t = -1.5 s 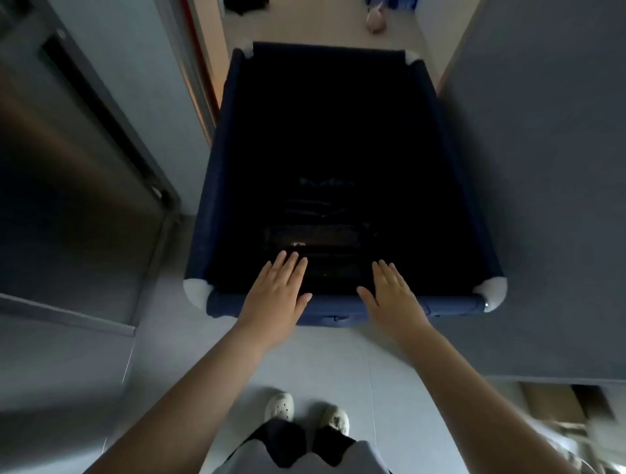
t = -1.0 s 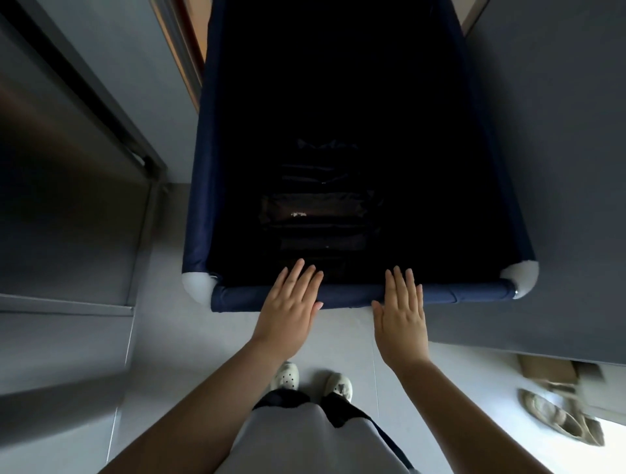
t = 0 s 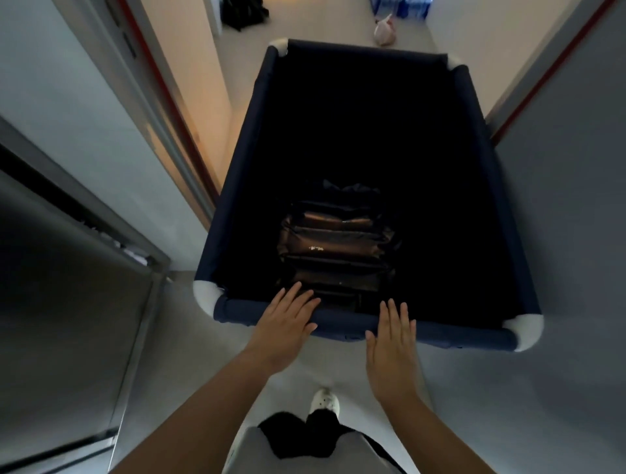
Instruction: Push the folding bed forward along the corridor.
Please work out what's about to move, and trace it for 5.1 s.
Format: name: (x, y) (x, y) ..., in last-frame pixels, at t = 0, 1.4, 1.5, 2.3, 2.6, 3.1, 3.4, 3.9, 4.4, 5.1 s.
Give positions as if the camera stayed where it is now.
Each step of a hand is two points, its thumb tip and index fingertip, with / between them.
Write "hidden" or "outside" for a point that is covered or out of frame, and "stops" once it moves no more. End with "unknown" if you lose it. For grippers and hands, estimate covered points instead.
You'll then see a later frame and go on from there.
navy blue folding bed: (367, 186) (357, 17) (357, 8) outside outside outside outside outside outside outside
left hand: (314, 322)/(315, 298) (332, 97)/(336, 86) (332, 86)/(336, 76) (334, 26)/(336, 18) (332, 10)/(332, 1) (317, 6)/outside (284, 12)/outside (292, 6)/outside (318, 11)/(326, 1) (312, 22)/(326, 13)
right hand: (373, 326)/(385, 304) (367, 99)/(376, 86) (367, 88)/(375, 75) (363, 24)/(367, 16) (358, 8)/(361, 1) outside outside outside (332, 1)/outside (358, 27)/(373, 21)

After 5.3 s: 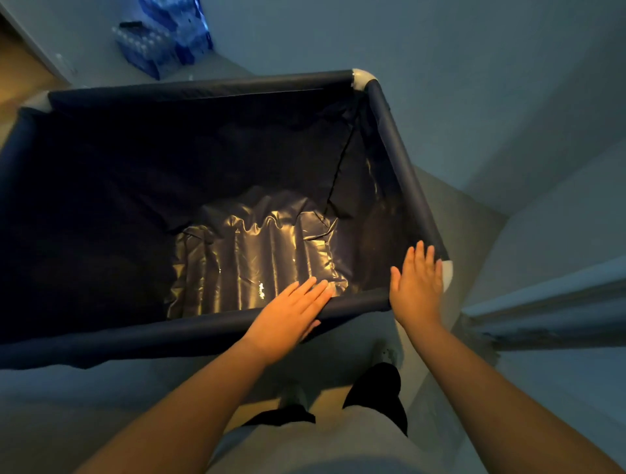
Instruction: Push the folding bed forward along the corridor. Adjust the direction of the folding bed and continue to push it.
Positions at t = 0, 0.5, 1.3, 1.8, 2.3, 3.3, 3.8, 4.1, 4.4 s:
navy blue folding bed: (215, 210) (235, 209) (326, 189) (382, 161) (396, 122) (386, 78) (388, 85) (390, 91) (397, 102)
left hand: (316, 328)/(324, 291) (312, 321)/(320, 287) (414, 296)/(425, 267) (442, 270)/(456, 247) (392, 216)/(405, 193) (328, 122)/(334, 104) (329, 139)/(336, 117) (334, 162)/(345, 137) (347, 187)/(359, 153)
right hand: (394, 268)/(413, 248) (369, 286)/(370, 273) (470, 263)/(463, 260) (506, 252)/(497, 254) (473, 227)/(471, 232) (373, 159)/(397, 151) (384, 178)/(408, 166) (399, 195)/(424, 179) (419, 214)/(443, 196)

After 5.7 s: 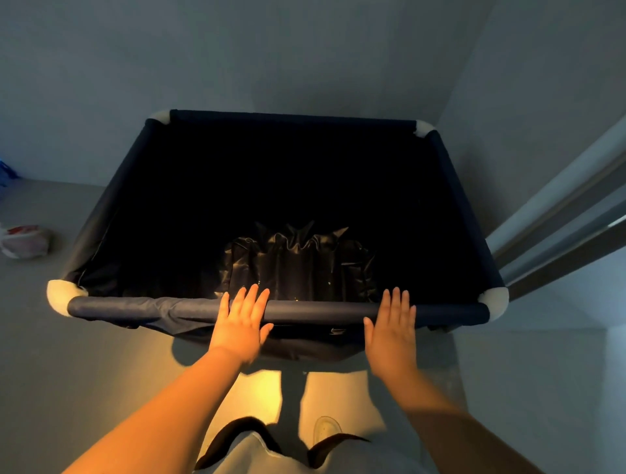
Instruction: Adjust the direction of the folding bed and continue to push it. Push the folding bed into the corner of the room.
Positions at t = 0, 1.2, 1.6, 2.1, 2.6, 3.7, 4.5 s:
navy blue folding bed: (286, 217) (128, 215) (118, 246) (120, 271) (186, 244) (299, 148) (218, 137)
left hand: (273, 319)/(264, 284) (132, 324)/(121, 290) (151, 360)/(153, 319) (168, 376)/(179, 336) (235, 334)/(243, 299) (230, 193)/(230, 186) (150, 185)/(154, 188)
right hand: (367, 315)/(390, 291) (226, 306)/(251, 278) (263, 312)/(284, 283) (247, 313)/(276, 290) (306, 284)/(332, 264) (301, 217)/(321, 209) (228, 199)/(252, 188)

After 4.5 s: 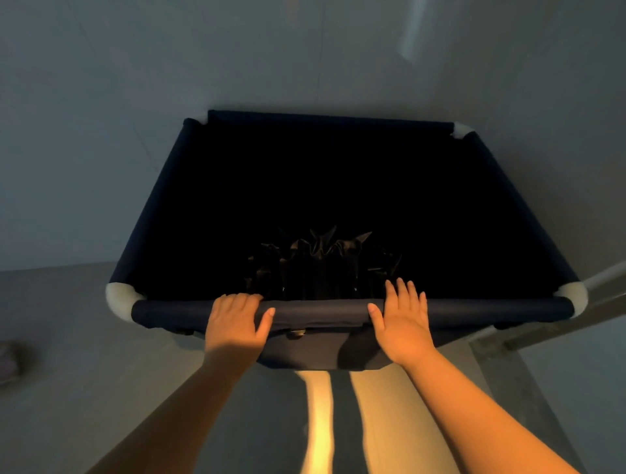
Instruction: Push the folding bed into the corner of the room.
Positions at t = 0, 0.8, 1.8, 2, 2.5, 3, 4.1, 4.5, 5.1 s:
navy blue folding bed: (340, 221) (292, 302) (366, 249) (386, 233) (403, 227) (374, 227) (323, 203) (374, 192) (399, 186)
left hand: (270, 309)/(258, 305) (282, 447)/(277, 405) (440, 352)/(432, 318) (474, 343)/(462, 311) (459, 346)/(452, 312) (428, 338)/(428, 303) (334, 306)/(349, 278) (380, 282)/(393, 256) (413, 270)/(422, 245)
right hand: (373, 302)/(390, 278) (386, 363)/(384, 328) (470, 297)/(489, 276) (499, 291)/(513, 272) (489, 287)/(495, 273) (467, 292)/(472, 283) (395, 275)/(408, 269) (436, 258)/(449, 253) (461, 245)/(473, 238)

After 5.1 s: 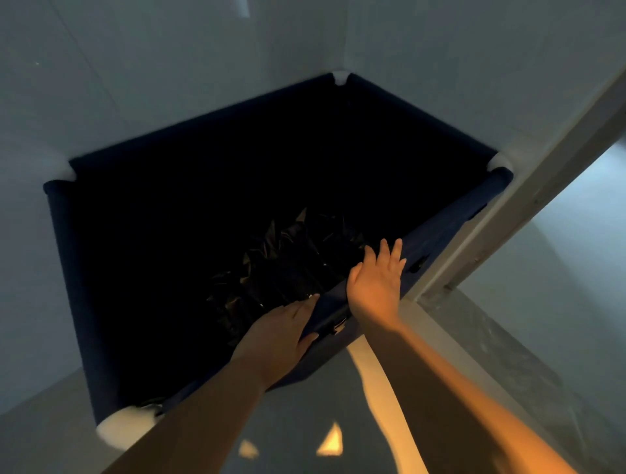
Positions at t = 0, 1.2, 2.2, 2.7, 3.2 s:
navy blue folding bed: (262, 223) (273, 224) (294, 206) (301, 205) (301, 203)
left hand: (319, 326)/(318, 287) (247, 383)/(228, 340) (210, 402)/(156, 355) (212, 401)/(153, 355) (208, 402)/(157, 362)
right hand: (361, 261)/(371, 243) (292, 303)/(305, 279) (293, 327)/(285, 299) (291, 324)/(284, 296) (294, 326)/(289, 298)

